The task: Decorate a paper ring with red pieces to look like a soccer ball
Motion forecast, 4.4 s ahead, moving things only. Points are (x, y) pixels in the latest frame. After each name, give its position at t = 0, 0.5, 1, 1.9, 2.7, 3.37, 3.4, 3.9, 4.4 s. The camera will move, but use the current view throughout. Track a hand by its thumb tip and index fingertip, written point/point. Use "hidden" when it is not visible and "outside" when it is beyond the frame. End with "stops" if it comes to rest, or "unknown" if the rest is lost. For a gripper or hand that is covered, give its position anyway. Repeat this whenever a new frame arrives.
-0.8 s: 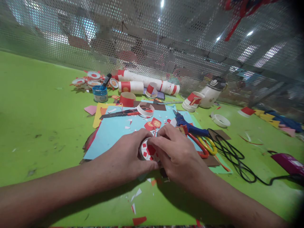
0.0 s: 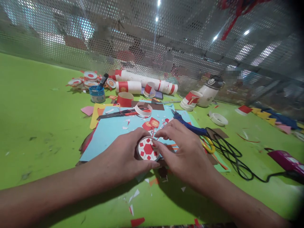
left hand: (157, 160)/(153, 141) (159, 164)/(158, 141) stops
right hand: (159, 139)/(155, 139) (154, 138)/(155, 142) (155, 139)/(153, 139) (153, 141)/(151, 140) (150, 140)/(151, 139) (150, 141)/(151, 142) (150, 141)/(151, 142) stops

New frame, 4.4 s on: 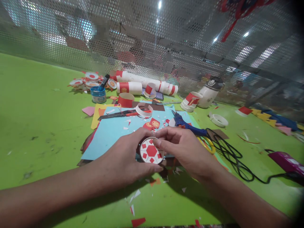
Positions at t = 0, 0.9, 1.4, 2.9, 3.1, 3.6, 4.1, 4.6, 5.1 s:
white paper disc with red soccer pattern: (152, 151) (151, 151) (151, 150) (146, 142) (146, 141) (146, 140) (146, 137) (150, 140) (149, 139)
left hand: (161, 165)/(158, 141) (162, 166)/(158, 141) (164, 163)/(158, 140) (155, 155)/(150, 131) (153, 155)/(148, 130) (151, 152)/(149, 129) (151, 148)/(152, 124) (151, 151)/(150, 133) (155, 152)/(147, 133)
right hand: (151, 139)/(152, 141) (152, 139)/(152, 142) (155, 140)/(149, 139) (160, 129)/(158, 129) (156, 133)/(156, 133) (153, 134)/(154, 138) (153, 136)/(155, 136) (157, 131)/(156, 132) (155, 133)/(154, 137)

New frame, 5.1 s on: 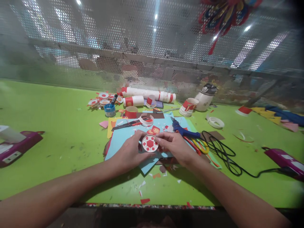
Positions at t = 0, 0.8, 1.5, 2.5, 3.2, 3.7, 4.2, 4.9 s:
left hand: (155, 153)/(149, 139) (154, 147)/(151, 132) (153, 147)/(151, 132) (151, 138)/(149, 139) (150, 139)/(150, 135) (147, 140)/(150, 134) (151, 139)/(150, 137) (143, 144)/(150, 131)
right hand: (153, 139)/(154, 142) (155, 138)/(157, 139) (158, 132)/(156, 139) (149, 143)/(153, 148) (149, 145)/(152, 149) (150, 143)/(153, 148) (149, 143)/(153, 148) (152, 140)/(154, 143)

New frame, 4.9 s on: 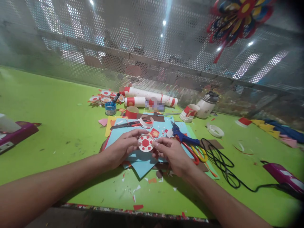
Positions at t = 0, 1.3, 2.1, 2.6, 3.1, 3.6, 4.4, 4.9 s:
white paper disc with red soccer pattern: (145, 143) (148, 152) (145, 134) (143, 127) (146, 130) (145, 137) (147, 136) (149, 135)
left hand: (142, 146)/(150, 133) (155, 165)/(154, 145) (150, 145)/(151, 127) (146, 135)/(146, 123) (152, 138)/(150, 126) (149, 145)/(147, 132) (151, 146)/(152, 130) (151, 143)/(155, 123)
right hand: (151, 143)/(152, 146) (157, 150)/(157, 156) (199, 111)/(200, 110) (194, 114)/(196, 112) (188, 115)/(190, 113) (181, 117)/(183, 115) (173, 122)/(174, 120) (168, 124)/(168, 122)

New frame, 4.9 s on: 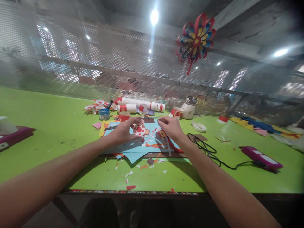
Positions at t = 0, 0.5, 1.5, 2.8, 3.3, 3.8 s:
white paper disc with red soccer pattern: (139, 130) (138, 129) (137, 132) hidden hidden (110, 119)
left hand: (142, 136)/(144, 119) (141, 136)/(142, 123) (140, 138)/(138, 129) (120, 109)/(119, 110) (109, 108)/(107, 106) (113, 117)/(111, 113)
right hand: (156, 121)/(156, 119) (155, 122)/(156, 120) (156, 120)/(157, 119) (168, 114)/(169, 113) stops

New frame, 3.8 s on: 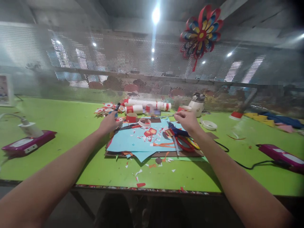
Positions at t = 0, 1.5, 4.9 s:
white paper disc with red soccer pattern: (119, 120) (102, 122) (102, 122)
short stack of red and white paper cups: (134, 109) (134, 109) (127, 109)
left hand: (121, 119)/(119, 115) (104, 113)/(101, 111) (130, 122)/(129, 118)

